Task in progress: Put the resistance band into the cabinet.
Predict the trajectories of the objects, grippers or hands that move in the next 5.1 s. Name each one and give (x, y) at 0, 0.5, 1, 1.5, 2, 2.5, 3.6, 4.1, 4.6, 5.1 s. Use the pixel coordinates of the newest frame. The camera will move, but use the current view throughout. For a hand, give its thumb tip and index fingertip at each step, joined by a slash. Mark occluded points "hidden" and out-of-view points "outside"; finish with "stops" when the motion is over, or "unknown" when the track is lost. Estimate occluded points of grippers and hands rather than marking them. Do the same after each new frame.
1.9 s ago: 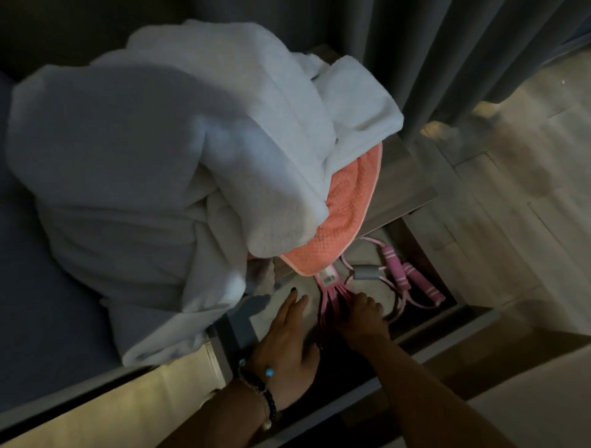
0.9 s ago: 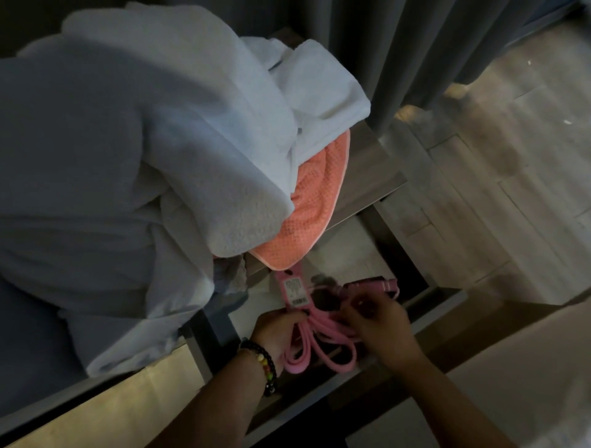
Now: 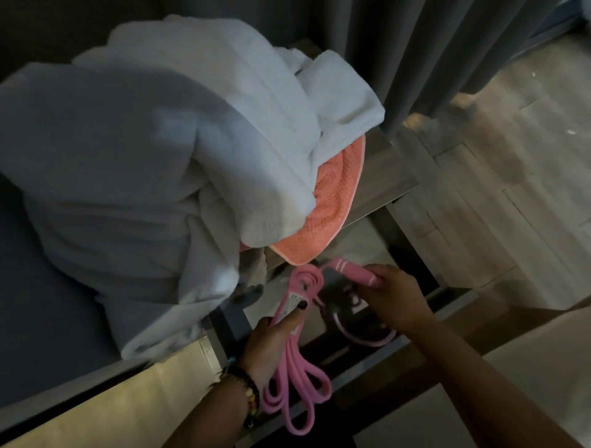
folded pink loop resistance band with label: (295, 346) (303, 349) (288, 355) (281, 348) (238, 353) (206, 376) hidden hidden hidden hidden
pink figure-eight tube expander with foam handles: (356, 296) (324, 329) (314, 356) (277, 385) (248, 389) (229, 420) hidden hidden hidden hidden
wooden nightstand drawer: (337, 305) (337, 305) (344, 303) (340, 273) (317, 260) (331, 253) hidden hidden hidden hidden
left hand: (304, 304)/(298, 322) (336, 313)/(328, 318) (314, 329)/(320, 317) (279, 380)/(272, 369) (242, 382)/(247, 374) (215, 414)/(216, 394) unknown
right hand: (358, 286)/(355, 277) (321, 359)/(342, 315) (394, 332)/(394, 322) (390, 277)/(362, 267) (349, 230)/(325, 229) (269, 311)/(261, 310) unknown

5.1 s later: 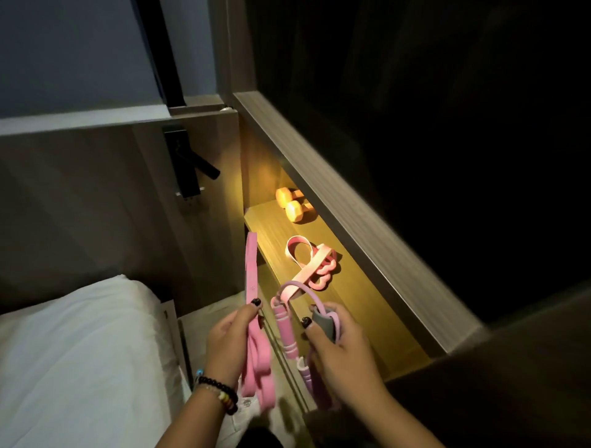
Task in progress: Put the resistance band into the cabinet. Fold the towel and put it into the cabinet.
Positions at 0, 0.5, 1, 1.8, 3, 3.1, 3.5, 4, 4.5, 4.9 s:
folded pink loop resistance band with label: (253, 323) (238, 245) (245, 245) (299, 234) (296, 245) (296, 245) (296, 245) (296, 245) hidden hidden
pink figure-eight tube expander with foam handles: (305, 333) (289, 227) (309, 254) (311, 260) (314, 266) (314, 266) (314, 266) (314, 266) hidden hidden
left hand: (257, 305)/(265, 323) (249, 241)/(249, 248) (251, 240)/(246, 254) (300, 237)/(304, 236) (282, 302)/(278, 248) (298, 322)/(294, 261) (388, 418)/(414, 352) outside unknown
right hand: (305, 327)/(304, 318) (302, 221)/(296, 235) (321, 255)/(321, 260) (311, 264)/(321, 262) (296, 338)/(317, 288) (309, 364)/(335, 306) outside/(440, 404) outside unknown

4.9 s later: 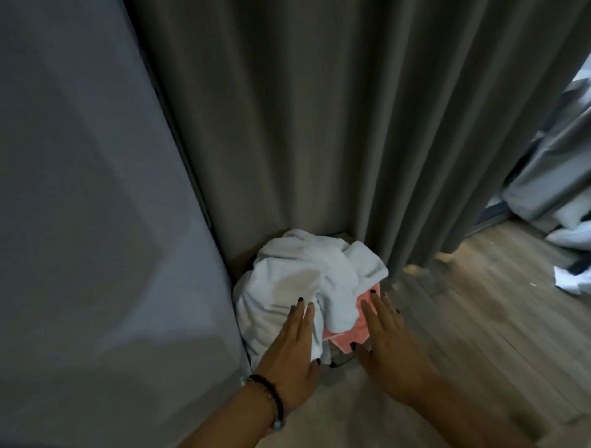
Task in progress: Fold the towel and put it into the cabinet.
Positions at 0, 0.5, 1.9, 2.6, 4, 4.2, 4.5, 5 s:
white towel: (300, 282) (300, 282) (310, 242) (293, 215) (280, 213) (271, 178) (274, 241) (279, 286)
left hand: (319, 348)/(306, 297) (317, 301)/(301, 265) (300, 169)/(310, 185) (317, 133)/(292, 148) (313, 148)/(316, 152) (310, 105)/(275, 104) (284, 212)/(260, 206) (282, 289)/(246, 284)
right hand: (348, 336)/(366, 286) (365, 309)/(373, 267) (354, 221)/(334, 189) (327, 170)/(322, 172) unknown

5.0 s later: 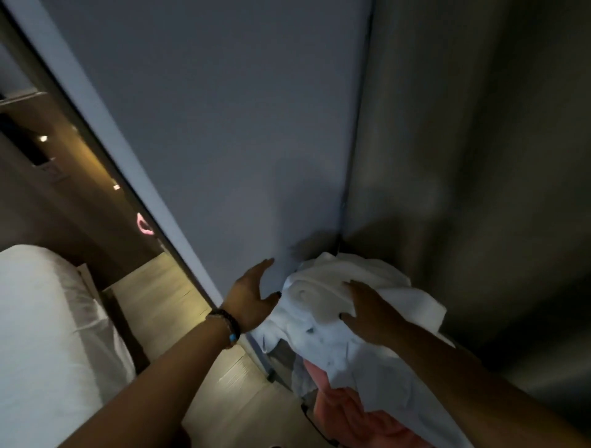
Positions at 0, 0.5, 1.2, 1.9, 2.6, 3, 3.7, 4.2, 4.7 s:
white towel: (346, 305) (361, 297) (361, 297) hidden hidden hidden hidden hidden hidden
left hand: (280, 290)/(269, 256) (204, 333)/(195, 282) (83, 269)/(71, 237) (46, 192)/(37, 178) (63, 156)/(65, 146) (95, 156)/(98, 147) (117, 190)/(125, 180) (95, 202)/(99, 187) (131, 188)/(137, 175)
right hand: (336, 310)/(344, 276) (245, 352)/(236, 298) (113, 284)/(116, 259) (69, 211)/(73, 190) (87, 162)/(92, 149) (118, 171)/(123, 180) (118, 191)/(128, 180) (96, 203)/(105, 189) (136, 192)/(146, 179)

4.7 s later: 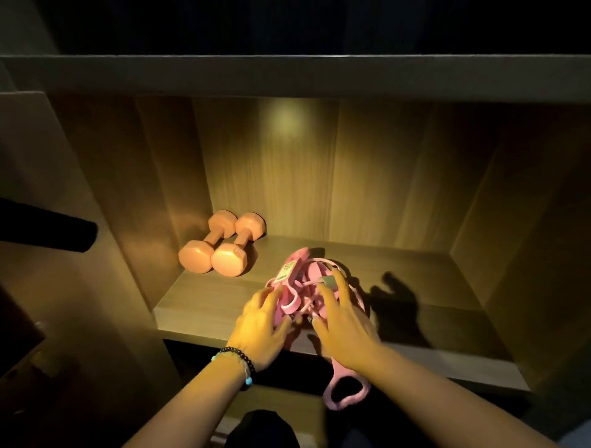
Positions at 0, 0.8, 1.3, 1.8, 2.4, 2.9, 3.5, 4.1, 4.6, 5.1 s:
folded pink loop resistance band with label: (289, 279) (267, 269) (280, 271) (284, 270) (277, 259) (269, 258) (276, 262) (265, 273) stops
pink figure-eight tube expander with foam handles: (328, 286) (315, 282) (377, 267) (341, 270) (342, 270) (343, 270) (343, 269) (348, 264) (393, 289) (417, 291)
pink flat stretch band with heart-shaped handles: (344, 371) (347, 340) (368, 327) (363, 320) stops
left hand: (290, 311)/(281, 278) (255, 286)/(254, 262) (269, 310)/(280, 269) (298, 296)/(282, 277) (275, 269)/(268, 256) (267, 268)/(262, 260) (284, 279)/(273, 257) (299, 302)/(294, 267) (325, 309)/(322, 281) (342, 316)/(321, 274)
right hand: (313, 315)/(320, 274) (313, 303)/(304, 287) (374, 288)/(374, 285) (311, 300)/(330, 279) (317, 297)/(336, 278) (318, 298)/(336, 279) (318, 298)/(336, 281) (333, 292)/(351, 264) (380, 306)/(387, 300) (399, 313)/(418, 301)

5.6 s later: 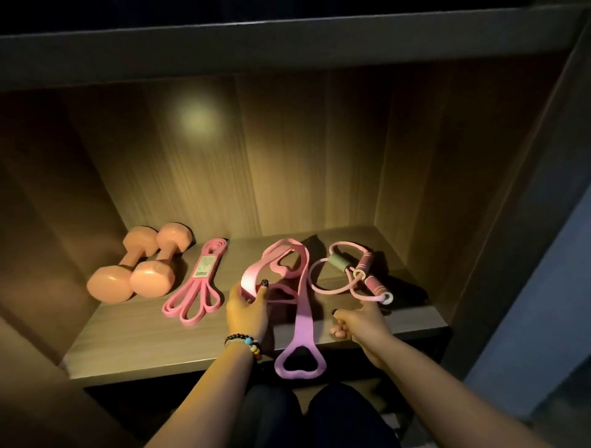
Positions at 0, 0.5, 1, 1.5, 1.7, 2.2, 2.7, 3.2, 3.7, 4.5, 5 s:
pink flat stretch band with heart-shaped handles: (304, 305) (298, 305) (293, 303) (303, 285) (303, 283) (317, 290) (306, 314) stops
pink flat stretch band with heart-shaped handles: (263, 272) (225, 277) (187, 318) (184, 342) (206, 359) (252, 385) (267, 383) (259, 417) outside (226, 437) (229, 447)
left hand: (263, 287)/(259, 290) (229, 254)/(232, 250) (189, 274)/(201, 264) (191, 288)/(209, 267) (203, 290)/(219, 266) (246, 319)/(260, 292) (220, 334)/(238, 307) (218, 335)/(271, 321) (278, 405)/(310, 360) (203, 349)/(226, 345) (234, 354)/(246, 351)
right hand: (338, 314)/(336, 307) (301, 316)/(312, 300) (301, 365)/(294, 337) (306, 349)/(305, 320) (314, 341)/(310, 291) (341, 351)/(320, 301) (287, 363)/(281, 349) (253, 357)/(268, 334) (249, 349)/(273, 349) (284, 402)/(257, 404) (307, 394)/(278, 385)

